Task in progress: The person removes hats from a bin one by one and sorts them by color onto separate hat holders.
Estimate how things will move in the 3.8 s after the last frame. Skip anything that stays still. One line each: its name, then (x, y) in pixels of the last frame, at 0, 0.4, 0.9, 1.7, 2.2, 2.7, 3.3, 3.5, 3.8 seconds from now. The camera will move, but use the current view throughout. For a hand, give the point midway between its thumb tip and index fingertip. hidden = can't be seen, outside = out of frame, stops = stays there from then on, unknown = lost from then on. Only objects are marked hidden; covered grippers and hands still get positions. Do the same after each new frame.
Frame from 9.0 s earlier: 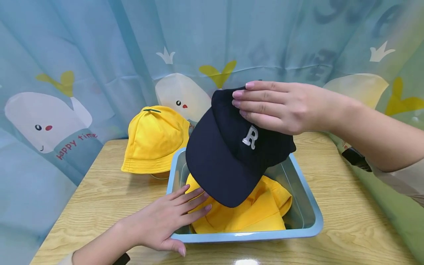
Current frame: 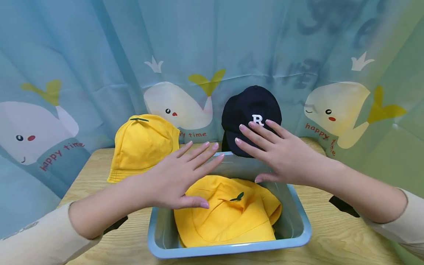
yellow bucket hat with green sprout: (227, 211) (227, 211) (227, 211) (227, 211) (227, 211) (223, 212) (222, 211) (224, 206) (227, 192)
left hand: (218, 180) (191, 223) (188, 247) (189, 248) (188, 248) (188, 247) (188, 250) stops
right hand: (248, 163) (237, 184) (227, 194) (211, 191) (215, 190) (212, 192) (209, 188) (212, 176) (225, 165)

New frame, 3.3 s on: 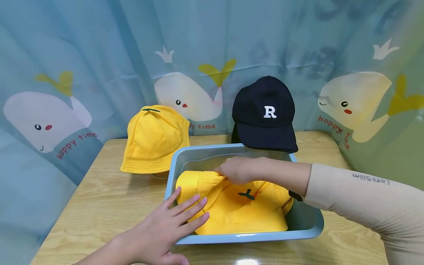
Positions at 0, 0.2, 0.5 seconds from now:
yellow bucket hat with green sprout: (233, 202) (236, 198) (240, 185)
right hand: (219, 180) (222, 169) (236, 157)

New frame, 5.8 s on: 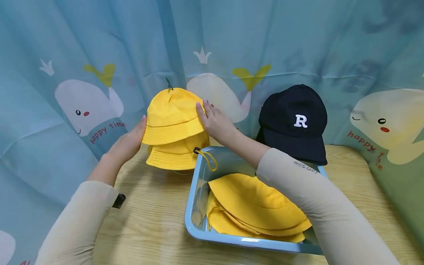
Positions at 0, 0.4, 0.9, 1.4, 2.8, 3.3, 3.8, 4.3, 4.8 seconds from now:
yellow bucket hat with green sprout: (257, 202) (257, 202) (257, 202) (257, 202) (257, 202) (257, 202) (257, 202) (265, 202) (267, 208)

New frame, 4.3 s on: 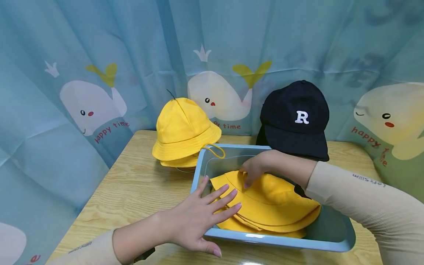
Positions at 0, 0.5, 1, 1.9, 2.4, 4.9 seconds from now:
yellow bucket hat with green sprout: (266, 199) (268, 205) (269, 204) (258, 165) (239, 155) hidden
right hand: (242, 182) (248, 187) (251, 189) (256, 154) (255, 153) unknown

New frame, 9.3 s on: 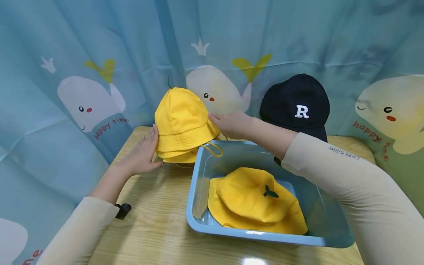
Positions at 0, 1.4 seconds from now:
left hand: (160, 144) (221, 232)
right hand: (215, 124) (233, 175)

